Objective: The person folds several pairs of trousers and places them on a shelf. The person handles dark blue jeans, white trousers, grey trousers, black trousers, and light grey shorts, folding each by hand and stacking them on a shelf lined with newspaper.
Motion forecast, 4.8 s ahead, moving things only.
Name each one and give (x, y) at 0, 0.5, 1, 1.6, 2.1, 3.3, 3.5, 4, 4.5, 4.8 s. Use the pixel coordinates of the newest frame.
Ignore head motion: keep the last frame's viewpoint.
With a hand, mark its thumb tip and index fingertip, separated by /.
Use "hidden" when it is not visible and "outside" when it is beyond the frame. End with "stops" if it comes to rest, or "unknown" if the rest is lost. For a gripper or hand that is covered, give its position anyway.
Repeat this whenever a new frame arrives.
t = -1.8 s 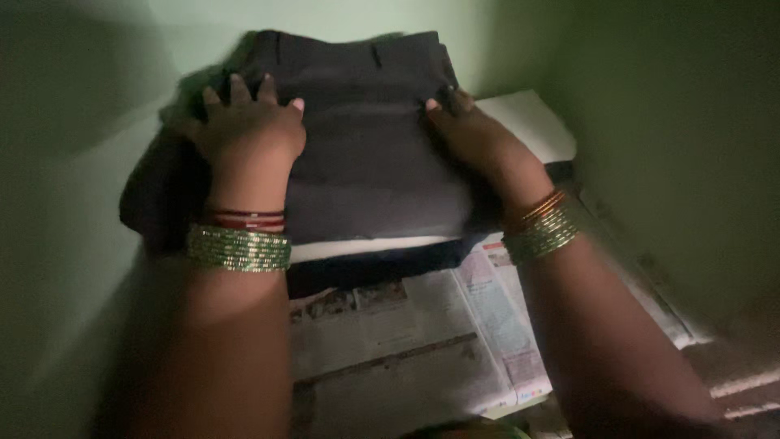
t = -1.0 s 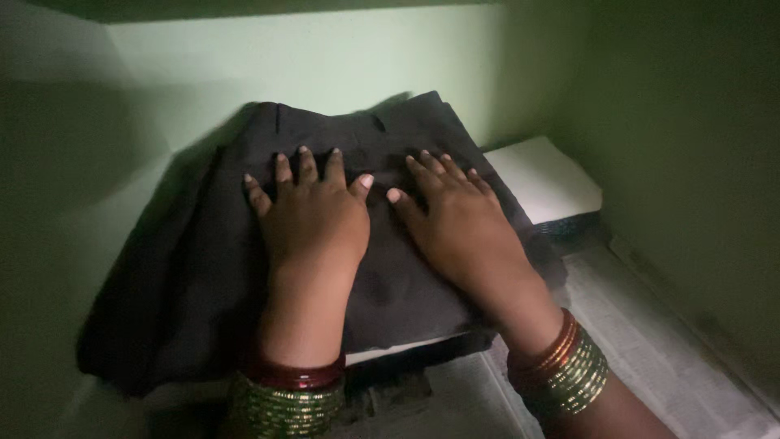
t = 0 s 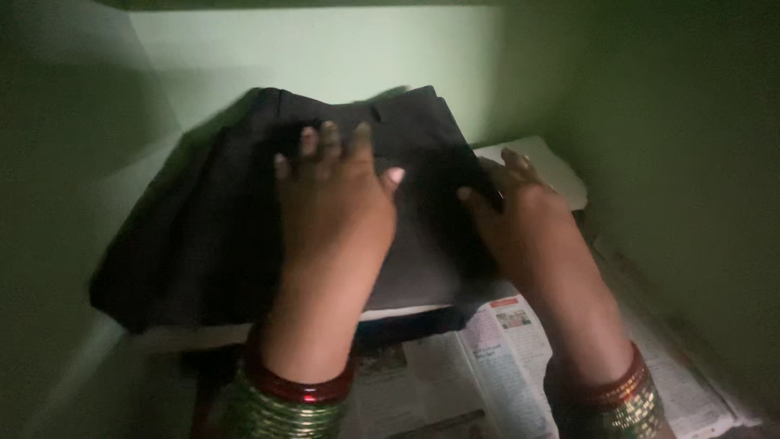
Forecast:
left hand: (390, 167)/(354, 126) (460, 186)/(439, 136) (521, 272)/(483, 209) (627, 366)/(588, 281) outside unknown
right hand: (464, 186)/(479, 154) (465, 210)/(489, 165) (526, 310)/(548, 261) outside/(698, 385) outside unknown

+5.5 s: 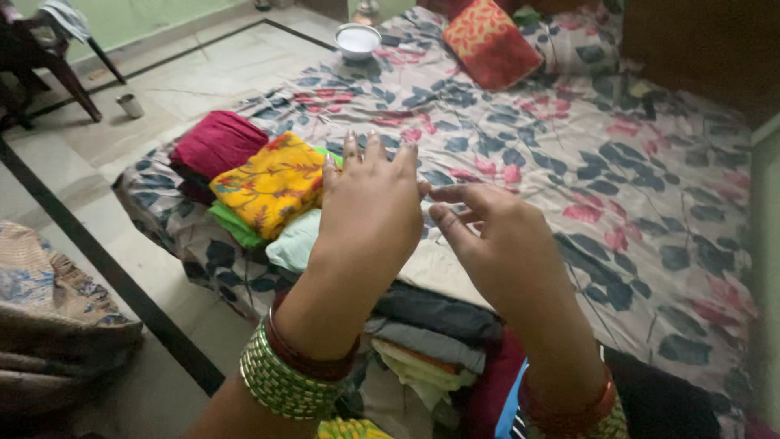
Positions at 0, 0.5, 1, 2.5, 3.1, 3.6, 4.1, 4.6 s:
light grey shorts: (436, 271) (436, 271) (436, 271) (438, 243) (444, 256) (446, 240) (386, 222) (265, 254)
left hand: (416, 199)/(403, 152) (454, 228)/(440, 209) (429, 249)/(415, 244) (415, 225)/(421, 230) (436, 240)/(451, 245) (440, 228)/(443, 210) (354, 193)/(371, 196) (83, 189)/(157, 195)
right hand: (437, 212)/(434, 192) (481, 241)/(481, 230) (458, 274)/(460, 268) (460, 261)/(442, 238) (483, 285)/(460, 259) (500, 254)/(497, 247) (450, 236)/(409, 247) (379, 204)/(360, 197)

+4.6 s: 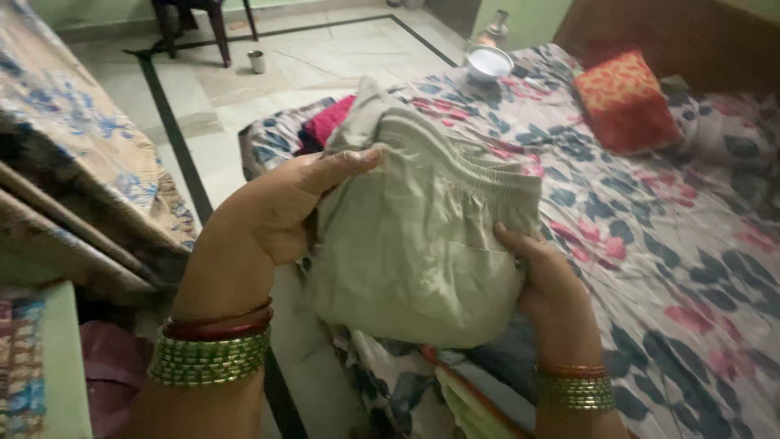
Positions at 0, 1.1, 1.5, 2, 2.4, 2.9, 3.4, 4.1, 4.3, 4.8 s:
light grey shorts: (420, 232) (184, 262) (34, 257) outside outside outside outside outside outside outside
left hand: (373, 157)/(375, 173) (34, 229)/(7, 204) outside outside outside outside outside outside outside outside
right hand: (500, 231)/(482, 222) (284, 219)/(280, 187) (163, 196)/(158, 169) (50, 124)/(34, 56) (7, 107)/outside outside outside outside outside outside

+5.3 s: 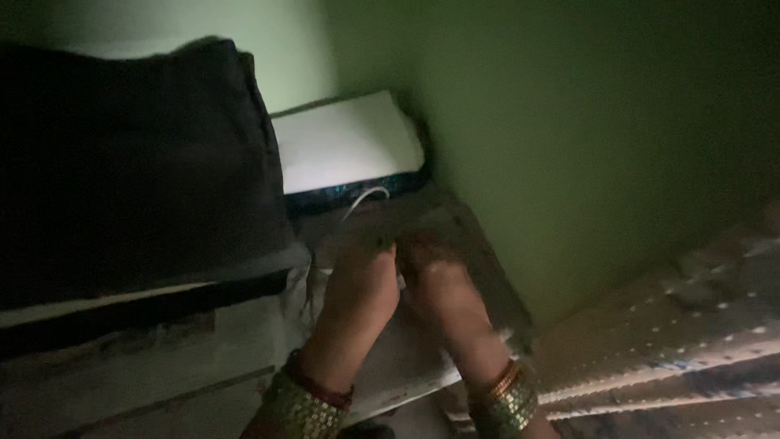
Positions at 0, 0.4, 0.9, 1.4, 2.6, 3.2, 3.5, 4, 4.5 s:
light grey shorts: (402, 307) (396, 294) (373, 291) stops
left hand: (387, 263)/(386, 252) (393, 267)/(381, 228) (383, 271)/(370, 228) (391, 270)/(364, 220) (360, 349)/(344, 255) outside/(427, 369) outside unknown
right hand: (412, 270)/(410, 246) (404, 271)/(415, 240) (391, 263)/(417, 226) (410, 263)/(426, 239) (352, 362)/(366, 334) outside outside unknown

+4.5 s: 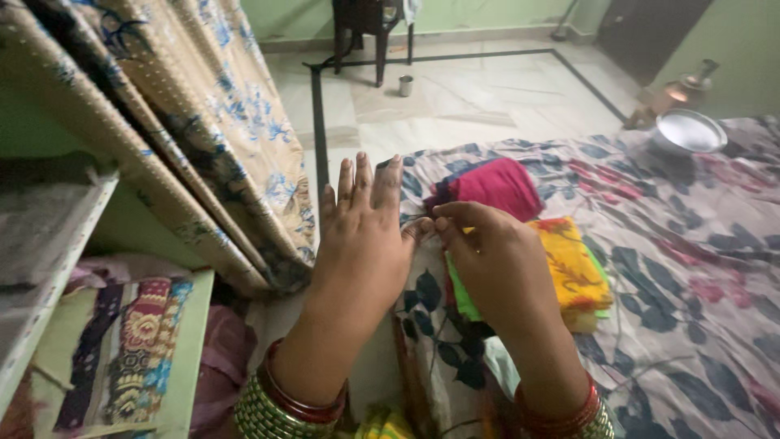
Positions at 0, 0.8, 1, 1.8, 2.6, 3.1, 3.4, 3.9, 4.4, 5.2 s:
black folded shorts: hidden outside outside outside outside outside outside (684, 435) (694, 437) outside
left hand: (418, 228)/(393, 147) (538, 294)/(527, 205) (604, 332)/(599, 234) outside outside outside outside/(637, 436) outside/(629, 432) (655, 428)/(650, 401) outside
right hand: (444, 223)/(445, 208) (547, 323)/(554, 303) (603, 375)/(612, 350) outside outside outside outside outside outside outside

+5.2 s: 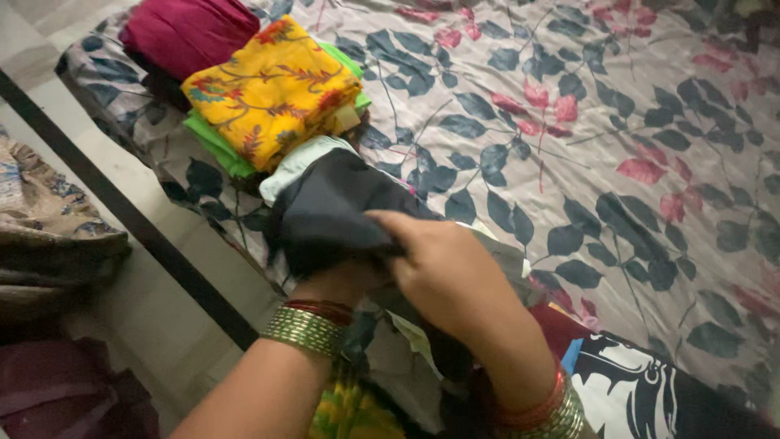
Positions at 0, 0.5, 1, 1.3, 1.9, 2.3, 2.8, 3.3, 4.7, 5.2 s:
black folded shorts: (353, 219) (231, 262) outside hidden hidden hidden hidden hidden hidden hidden
left hand: (389, 224)/(395, 221) (276, 201)/(300, 193) (113, 223)/(162, 196) outside/(65, 188) outside unknown
right hand: (391, 257)/(365, 214) (232, 398)/(234, 303) (292, 174)/(365, 127) (275, 152)/(279, 142) (164, 198)/(143, 132) (134, 181)/(93, 105) outside outside unknown

